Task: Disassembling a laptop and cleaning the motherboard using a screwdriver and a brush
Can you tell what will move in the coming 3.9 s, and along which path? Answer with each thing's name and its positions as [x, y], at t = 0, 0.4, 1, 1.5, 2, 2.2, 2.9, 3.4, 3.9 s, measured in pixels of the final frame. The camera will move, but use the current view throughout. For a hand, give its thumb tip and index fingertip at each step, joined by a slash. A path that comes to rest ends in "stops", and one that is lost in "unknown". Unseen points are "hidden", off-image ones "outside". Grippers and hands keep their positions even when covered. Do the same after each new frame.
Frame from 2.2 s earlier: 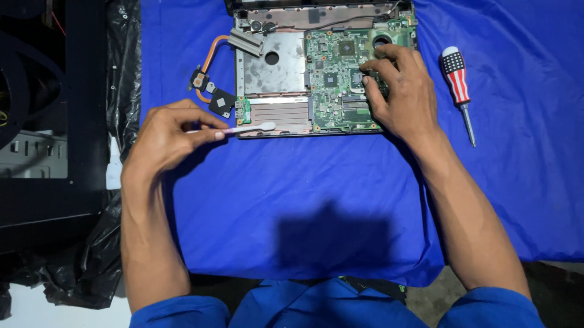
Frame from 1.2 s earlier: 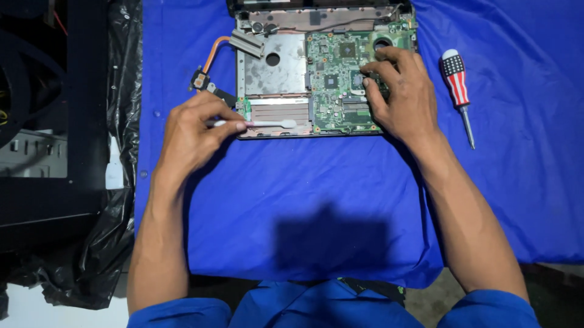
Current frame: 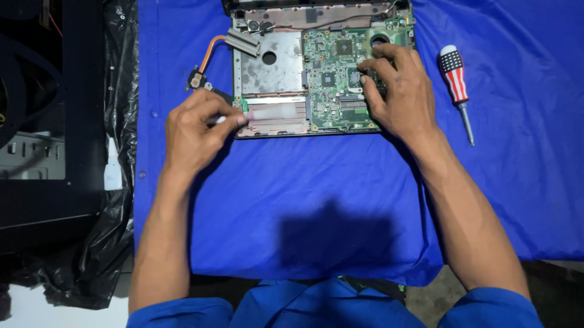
white and pink toothbrush: [250, 116] [258, 123] [260, 112] [310, 96] [360, 78] [361, 89] [367, 103] [361, 95] [378, 87]
left hand: [247, 116]/[238, 116] [255, 123]/[248, 122] [260, 113]/[254, 110] [310, 160]/[305, 141] [302, 148]/[304, 113] [302, 146]/[303, 113] stops
right hand: [364, 77]/[363, 64] [363, 77]/[362, 64] [362, 77]/[363, 63] [309, 131]/[300, 106] [378, 84]/[375, 76] [360, 85]/[381, 84] [381, 73]/[391, 84] [385, 64]/[378, 55] [401, 56]/[400, 38]

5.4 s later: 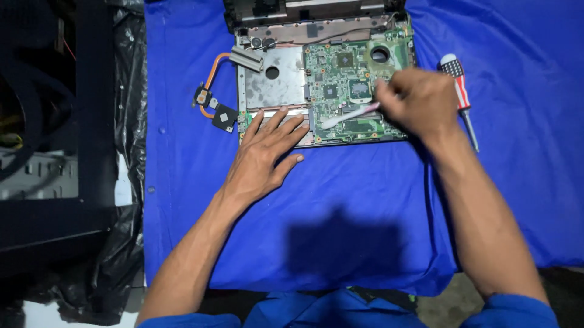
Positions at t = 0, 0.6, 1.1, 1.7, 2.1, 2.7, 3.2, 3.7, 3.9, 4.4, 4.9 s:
white and pink toothbrush: [370, 108] [371, 100] [376, 92] [378, 85] [379, 92] [382, 90] [369, 105] [386, 88] [377, 97] [381, 87] [386, 86]
right hand: [375, 84]/[399, 97] [382, 79]/[400, 95] [391, 65]/[404, 87] [386, 70]/[407, 85] [403, 72]/[407, 94] [392, 71]/[410, 82] [385, 84]/[400, 95] [407, 61]/[412, 83] [396, 71]/[402, 90] [402, 61]/[407, 83] [385, 72]/[408, 85]

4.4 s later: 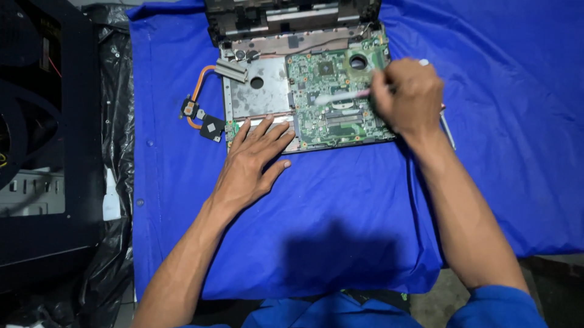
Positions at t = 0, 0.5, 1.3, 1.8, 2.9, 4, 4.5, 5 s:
white and pink toothbrush: [361, 94] [366, 93] [356, 103] [368, 92] [358, 103] [364, 92] [356, 102] [373, 82]
right hand: [379, 69]/[386, 89] [365, 80]/[387, 91] [365, 84]/[382, 100] [380, 70]/[395, 91] [365, 87]/[382, 102] [363, 74]/[390, 90] [364, 82]/[389, 92] [370, 68]/[402, 76]

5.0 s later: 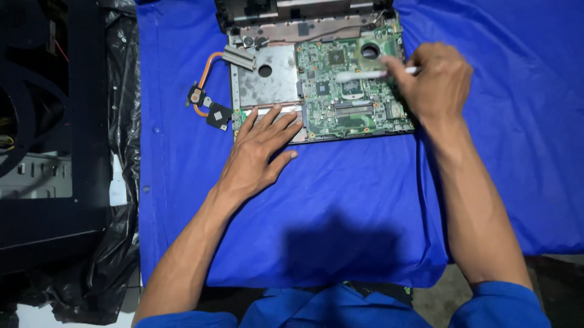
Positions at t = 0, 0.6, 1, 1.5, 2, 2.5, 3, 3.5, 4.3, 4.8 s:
white and pink toothbrush: [383, 74] [359, 78] [354, 69] [355, 65] [350, 72] [345, 63] [341, 75] [358, 75] [390, 58] [417, 81]
right hand: [381, 60]/[413, 68] [358, 78]/[381, 73] [361, 78]/[359, 66] [364, 72]/[362, 60] [353, 78]/[354, 69] [347, 71]/[347, 61] [345, 85]/[342, 72] [370, 84]/[360, 77] [413, 62]/[400, 54] [442, 59]/[447, 64]

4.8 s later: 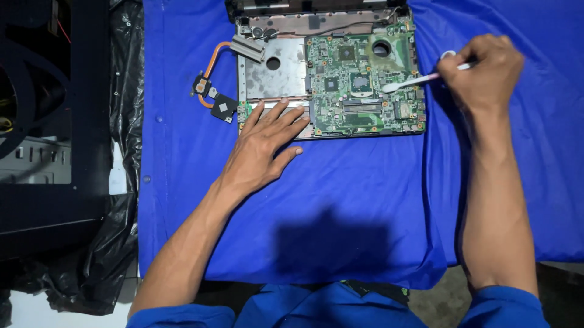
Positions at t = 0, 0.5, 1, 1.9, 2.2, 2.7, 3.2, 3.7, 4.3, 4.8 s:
white and pink toothbrush: [429, 77] [434, 86] [430, 92] [384, 95] [374, 100] [375, 95] [378, 89] [383, 87] [389, 78] [411, 76]
right hand: [457, 56]/[461, 62] [452, 55]/[461, 66] [436, 59]/[447, 61] [387, 60]/[410, 78] [386, 63]/[402, 79] [389, 63]/[406, 77] [398, 55]/[415, 68] [399, 59]/[417, 75] [389, 68]/[420, 75] [438, 52]/[447, 76]

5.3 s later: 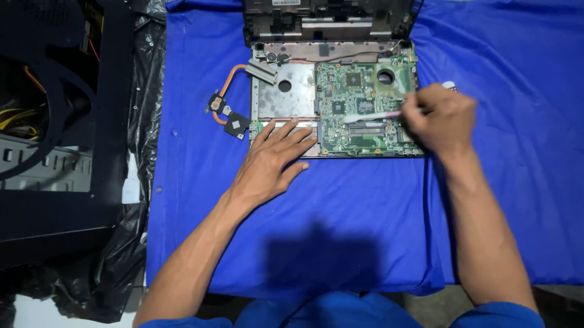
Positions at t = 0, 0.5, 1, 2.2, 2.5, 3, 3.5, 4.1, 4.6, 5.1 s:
white and pink toothbrush: [391, 114] [402, 107] [397, 93] [418, 104] [418, 109] [393, 117] [386, 117] [375, 131] [385, 119] [377, 129]
left hand: [308, 165]/[315, 140] [309, 166]/[317, 142] [320, 154]/[315, 141] [319, 127]/[307, 139] stops
right hand: [411, 92]/[418, 111] [419, 90]/[431, 103] [410, 73]/[427, 78] [434, 87]/[441, 93] [440, 91]/[446, 99] [417, 96]/[426, 111] [405, 103]/[416, 113] [390, 112]/[405, 123] [401, 98]/[413, 110] [391, 106]/[404, 118]

